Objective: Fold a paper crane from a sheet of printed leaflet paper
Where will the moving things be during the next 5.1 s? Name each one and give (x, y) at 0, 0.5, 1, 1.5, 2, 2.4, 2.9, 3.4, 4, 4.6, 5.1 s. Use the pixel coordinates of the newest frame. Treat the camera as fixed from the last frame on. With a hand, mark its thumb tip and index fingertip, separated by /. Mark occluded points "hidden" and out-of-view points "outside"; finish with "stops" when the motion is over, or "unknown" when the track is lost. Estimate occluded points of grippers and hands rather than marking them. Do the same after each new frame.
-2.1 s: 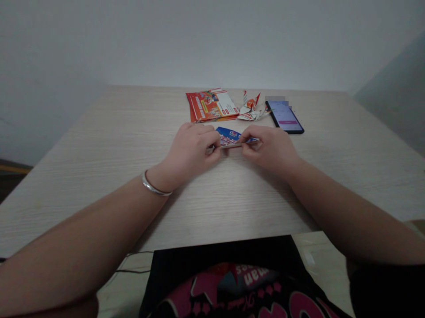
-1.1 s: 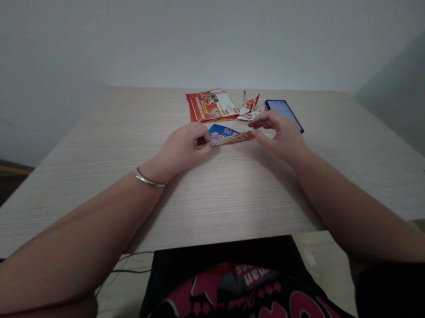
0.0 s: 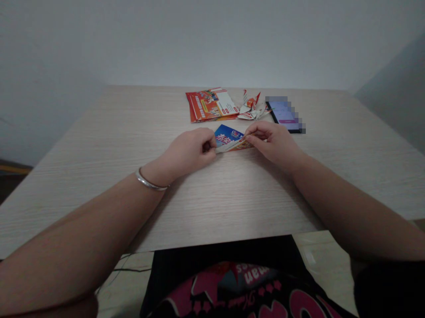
blue and red printed leaflet sheet: (229, 139) (237, 138) (244, 134) (229, 141) (229, 142) (231, 143) (231, 149) (231, 151) (219, 147) (220, 145) (223, 148)
left hand: (210, 151)/(211, 152) (207, 149)/(207, 151) (202, 147)/(202, 147) (209, 144)/(217, 138) (213, 152)/(222, 152) (226, 167)/(234, 165) (223, 170)/(231, 152) unknown
right hand: (244, 139)/(242, 141) (256, 132)/(256, 133) (261, 130)/(261, 130) (252, 153)/(250, 155) (252, 141)/(243, 144) (240, 146)/(232, 132) (244, 152)/(238, 149) (246, 150)/(237, 149) (243, 157)/(230, 151) (242, 156)/(234, 156) (240, 153)/(241, 158)

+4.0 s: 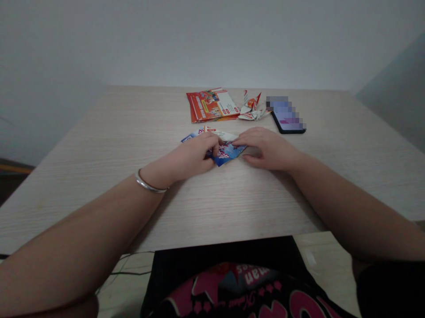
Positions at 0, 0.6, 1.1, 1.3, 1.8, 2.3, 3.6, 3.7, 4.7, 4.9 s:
left hand: (217, 158)/(218, 156) (222, 156)/(220, 162) (221, 152)/(221, 156) (217, 150)/(216, 149) (212, 147)/(209, 149) (211, 148)/(207, 153) (231, 175)/(227, 152) (232, 177)/(228, 151) (236, 178)/(238, 152) (236, 178)/(239, 153)
right hand: (244, 157)/(231, 151) (243, 156)/(235, 156) (241, 153)/(242, 158) (238, 150)/(241, 156) (234, 149)/(240, 153) (235, 148)/(240, 151) (243, 147)/(248, 153) (245, 148)/(249, 155) stops

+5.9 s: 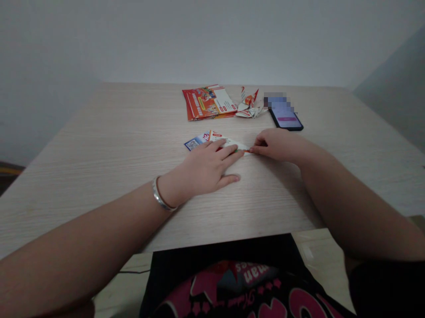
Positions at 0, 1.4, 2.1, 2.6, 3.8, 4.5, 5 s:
blue and red printed leaflet sheet: (216, 143) (203, 142) (202, 141) (202, 142) (205, 143) (212, 147) (212, 147)
left hand: (241, 180)/(242, 152) (233, 176)/(232, 155) (234, 175)/(235, 155) (232, 174)/(235, 156) (224, 159)/(227, 151) (205, 146)/(202, 150) (203, 144)/(203, 145)
right hand: (250, 150)/(257, 155) (242, 151)/(241, 155) (247, 153)/(243, 156) (243, 153)/(240, 156) (242, 149)/(236, 152) (240, 151)/(230, 155) (239, 152)/(231, 154)

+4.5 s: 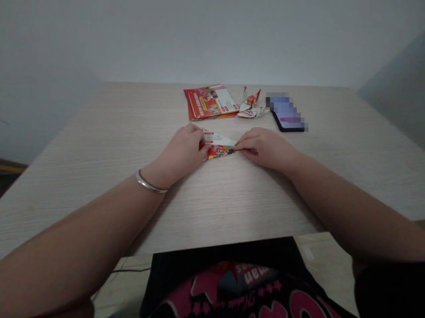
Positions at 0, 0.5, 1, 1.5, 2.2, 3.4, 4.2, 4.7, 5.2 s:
blue and red printed leaflet sheet: (212, 145) (213, 145) (211, 137) (210, 137) (215, 135) (217, 133) (217, 133) (220, 131) (224, 130)
left hand: (206, 144)/(203, 148) (204, 141)/(204, 143) (227, 156)/(230, 153) (234, 174)/(234, 150) (236, 172)/(232, 149) (232, 164)/(227, 151) (234, 164)/(230, 152) (230, 161)/(229, 144) (220, 148)/(209, 151)
right hand: (241, 150)/(232, 153) (241, 150)/(233, 153) (241, 149)/(234, 153) (241, 148)/(238, 152) (242, 147)/(239, 152) (246, 147)/(239, 151) (267, 145)/(258, 149) (241, 150)/(232, 151) (244, 149)/(236, 151)

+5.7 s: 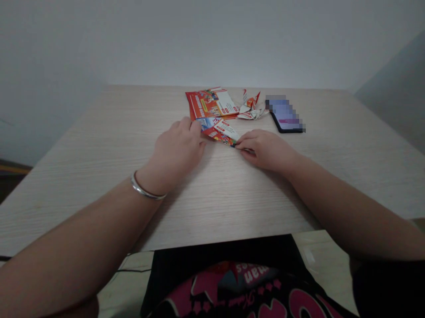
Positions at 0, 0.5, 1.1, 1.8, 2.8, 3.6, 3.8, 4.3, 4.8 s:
blue and red printed leaflet sheet: (221, 133) (220, 137) (218, 150) (218, 146) (213, 140) (220, 141) (209, 143) (219, 140) (216, 137)
left hand: (202, 141)/(196, 135) (215, 149)/(214, 147) (223, 150)/(218, 152) (213, 144)/(212, 149) (207, 137)/(207, 141) (215, 139)/(214, 142) (222, 147)/(220, 149) (211, 141)/(208, 145) (202, 140)/(198, 142)
right hand: (241, 151)/(235, 154) (239, 151)/(236, 151) (230, 151)/(229, 152) (239, 150)/(237, 151) (246, 143)/(243, 143) (234, 146)/(234, 150) (227, 148)/(228, 153) (239, 151)/(238, 153) (249, 151)/(251, 152)

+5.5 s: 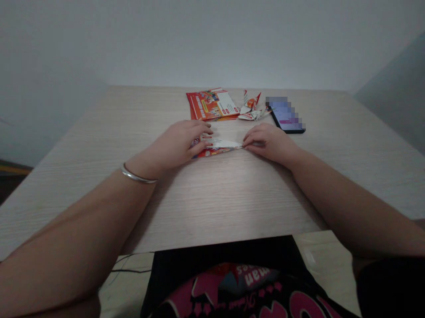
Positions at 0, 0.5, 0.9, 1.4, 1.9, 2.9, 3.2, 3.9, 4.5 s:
blue and red printed leaflet sheet: (214, 146) (217, 156) (223, 153) (227, 152) (231, 148) (223, 144) (226, 152) (226, 154) (227, 147)
left hand: (206, 142)/(212, 136) (212, 153)/(214, 145) (219, 159)/(214, 145) (217, 152)/(213, 145) (209, 139)/(212, 133) (191, 133)/(197, 133) (198, 139)/(210, 143) (212, 147)/(220, 143) (227, 163)/(226, 141)
right hand: (245, 147)/(243, 150) (238, 144)/(234, 141) (228, 163)/(233, 142) (238, 153)/(234, 142) (250, 139)/(241, 124) (256, 140)/(247, 140) (250, 142)/(231, 143) (243, 152)/(220, 143) (235, 161)/(226, 139)

